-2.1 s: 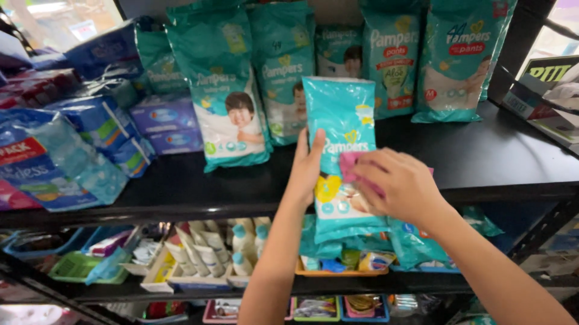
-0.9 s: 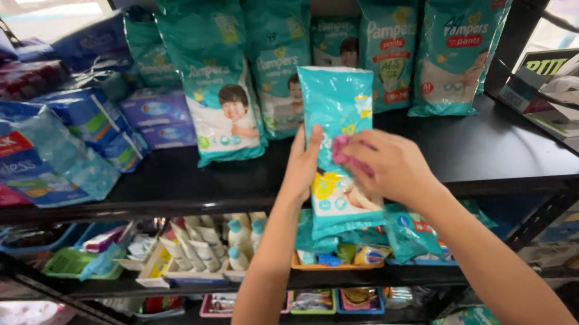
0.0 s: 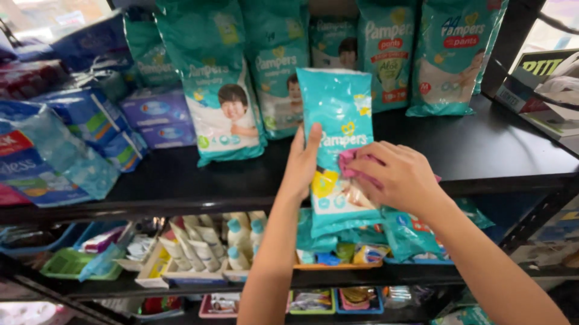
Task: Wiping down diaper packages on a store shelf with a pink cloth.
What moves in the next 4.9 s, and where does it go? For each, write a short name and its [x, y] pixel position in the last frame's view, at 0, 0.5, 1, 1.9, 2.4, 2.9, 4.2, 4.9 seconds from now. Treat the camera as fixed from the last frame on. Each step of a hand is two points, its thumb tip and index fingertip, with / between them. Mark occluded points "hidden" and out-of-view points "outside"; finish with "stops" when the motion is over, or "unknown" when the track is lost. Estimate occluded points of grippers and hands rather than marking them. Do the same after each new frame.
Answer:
teal Pampers pack with baby picture and yellow label: [339, 151] [340, 152] [344, 141] [289, 80] [278, 78] [275, 79] [275, 74] [277, 70]
pink cloth: [353, 165] [355, 126] [365, 134] [381, 147] stops
left hand: [316, 127]/[322, 117] [316, 127]/[322, 117] [317, 129]/[319, 115] [265, 75]/[245, 51] [287, 108]/[251, 64] [290, 149]/[271, 77] [273, 128]/[273, 76] [294, 136]/[267, 75]
right hand: [353, 180]/[350, 169] [353, 137]/[351, 126] [380, 121]/[379, 122] [308, 92]/[324, 56] [291, 83]/[301, 59] [292, 116]/[311, 69] [300, 142]/[311, 118] [293, 134]/[317, 93]

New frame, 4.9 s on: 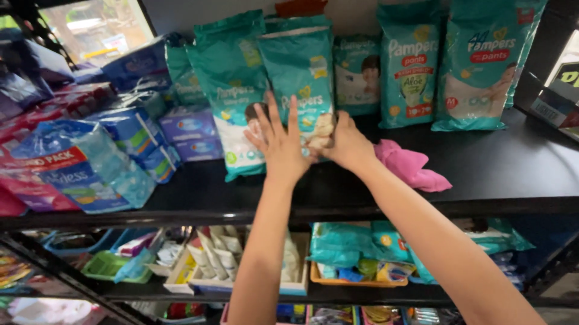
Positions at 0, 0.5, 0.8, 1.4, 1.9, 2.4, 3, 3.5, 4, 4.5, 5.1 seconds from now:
teal Pampers pack with baby picture and yellow label: [301, 92] [301, 100] [299, 99] [243, 132] stops
teal Pampers XL pack marked 56: hidden hidden hidden hidden hidden [329, 202] [329, 202] [329, 202] [378, 233] [377, 255] [325, 266]
left hand: [316, 155]/[291, 97] [296, 166]/[247, 118] [270, 169]/[227, 124] [326, 175]/[334, 136] [337, 225]/[337, 215] [342, 234]/[344, 227] [352, 250]/[353, 239] [361, 246]/[357, 235] [363, 241]/[347, 231] [359, 251]/[342, 239] [331, 245]/[348, 252]
right hand: [316, 152]/[341, 111] [309, 155]/[338, 95] [307, 157]/[333, 96] [340, 158]/[348, 128] [341, 233]/[338, 216] [347, 237]/[344, 220] [357, 254]/[352, 235] [365, 259]/[367, 242] [372, 261]/[383, 248] [380, 258]/[388, 255] [375, 248]/[370, 243]

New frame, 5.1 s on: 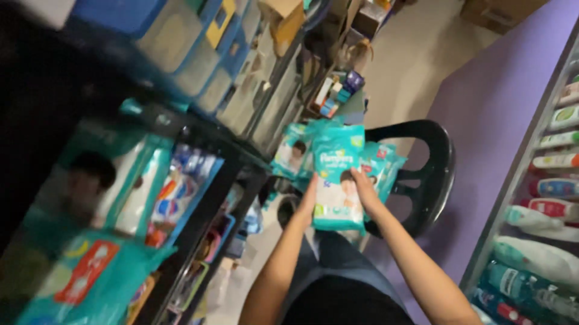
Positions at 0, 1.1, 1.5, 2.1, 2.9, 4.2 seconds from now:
pink cloth: [430, 87] [430, 87] hidden hidden [331, 63] [307, 67]
teal Pampers XL pack marked 56: [338, 176] [381, 130] [337, 73] [304, 63] [293, 67] [299, 76]
left hand: [314, 176]/[330, 180] [314, 126]/[309, 77] [280, 66]/[269, 28] [280, 64]/[264, 38] [256, 58]/[264, 49] [256, 65]/[260, 49]
right hand: [355, 172]/[350, 169] [411, 134]/[442, 69] [355, 71]/outside [344, 58]/[343, 50] [316, 103]/[310, 85] [306, 104]/[283, 68]

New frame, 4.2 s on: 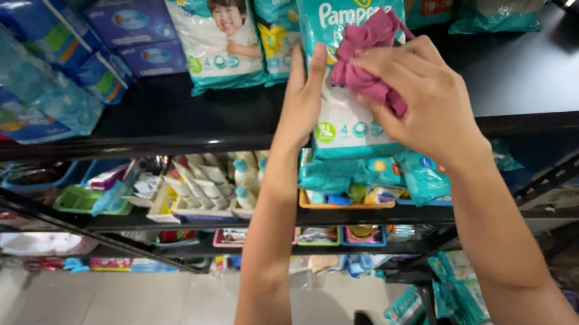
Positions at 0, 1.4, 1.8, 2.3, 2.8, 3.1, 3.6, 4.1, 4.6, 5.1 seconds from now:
pink cloth: [369, 59] [318, 162] [347, 170] [385, 106] [369, 39] [381, 39] [415, 18] outside outside [397, 10]
teal Pampers XL pack marked 56: [357, 68] [356, 68] [356, 66] [357, 71] [353, 73] [358, 72] [394, 76] [401, 73] [408, 69] [403, 72]
left hand: [317, 51]/[318, 33] [320, 56]/[323, 44] [321, 54]/[323, 40] [325, 65]/[313, 40] [327, 61]/[321, 46] [333, 31]/[349, 29] [369, 1]/[386, 13] outside outside outside
right hand: [371, 101]/[358, 59] [341, 198]/[310, 177] [364, 199]/[339, 177] [392, 141]/[375, 119] [371, 79]/[367, 49] [379, 72]/[383, 40] [401, 36]/[415, 4] [386, 12]/outside outside [393, 43]/[402, 14]

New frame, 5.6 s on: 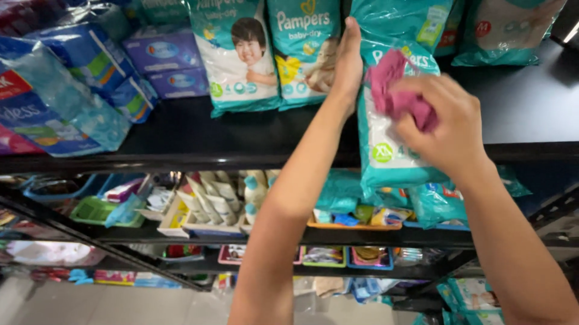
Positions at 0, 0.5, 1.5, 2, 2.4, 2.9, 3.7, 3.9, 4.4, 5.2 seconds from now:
pink cloth: [398, 88] [391, 90] [406, 76] [414, 76] [418, 79] [420, 80] [416, 104] [404, 127] [415, 111] [468, 53]
teal Pampers XL pack marked 56: [401, 95] [396, 100] [394, 90] [395, 92] [396, 92] [396, 95] [401, 90] [403, 83] [395, 84] [393, 91]
left hand: [350, 20]/[355, 21] [344, 27]/[371, 23] [372, 68]/[372, 56] [381, 83]/[376, 64] [380, 80]/[377, 64] [382, 80]/[380, 64] [382, 78]/[378, 59] [380, 75]/[372, 58] [383, 83]/[372, 61] [375, 88]/[365, 67]
right hand: [402, 115]/[401, 95] [393, 129]/[388, 103] [400, 111]/[401, 77] [406, 109]/[411, 73] [412, 109]/[416, 76] [416, 106]/[421, 74] [415, 138]/[412, 108] [402, 164]/[402, 138] [410, 148]/[410, 120] [525, 17]/outside

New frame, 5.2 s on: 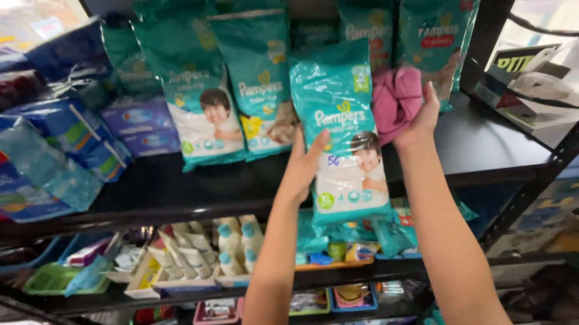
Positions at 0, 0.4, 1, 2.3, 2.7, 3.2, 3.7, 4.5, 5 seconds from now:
pink cloth: [395, 102] [392, 96] [408, 90] [346, 70] [344, 33] [330, 49] [370, 78] [392, 84] [350, 92]
teal Pampers XL pack marked 56: [340, 134] [340, 131] [339, 130] [342, 138] [340, 138] [341, 141] [359, 150] [345, 158] [347, 160]
left hand: [324, 132]/[316, 116] [324, 129]/[314, 111] [326, 130]/[315, 111] [326, 131]/[310, 111] [326, 131]/[312, 111] [328, 133]/[313, 112] [346, 158]/[323, 110] [330, 140]/[308, 113] [327, 135]/[304, 117]
right hand: [429, 76]/[402, 63] [411, 76]/[394, 77] [428, 79]/[426, 70] [360, 57]/[364, 44] [335, 41]/[341, 18] [323, 59]/[324, 43] [344, 55]/[343, 66] [409, 32]/[418, 28] [372, 54]/[394, 46]

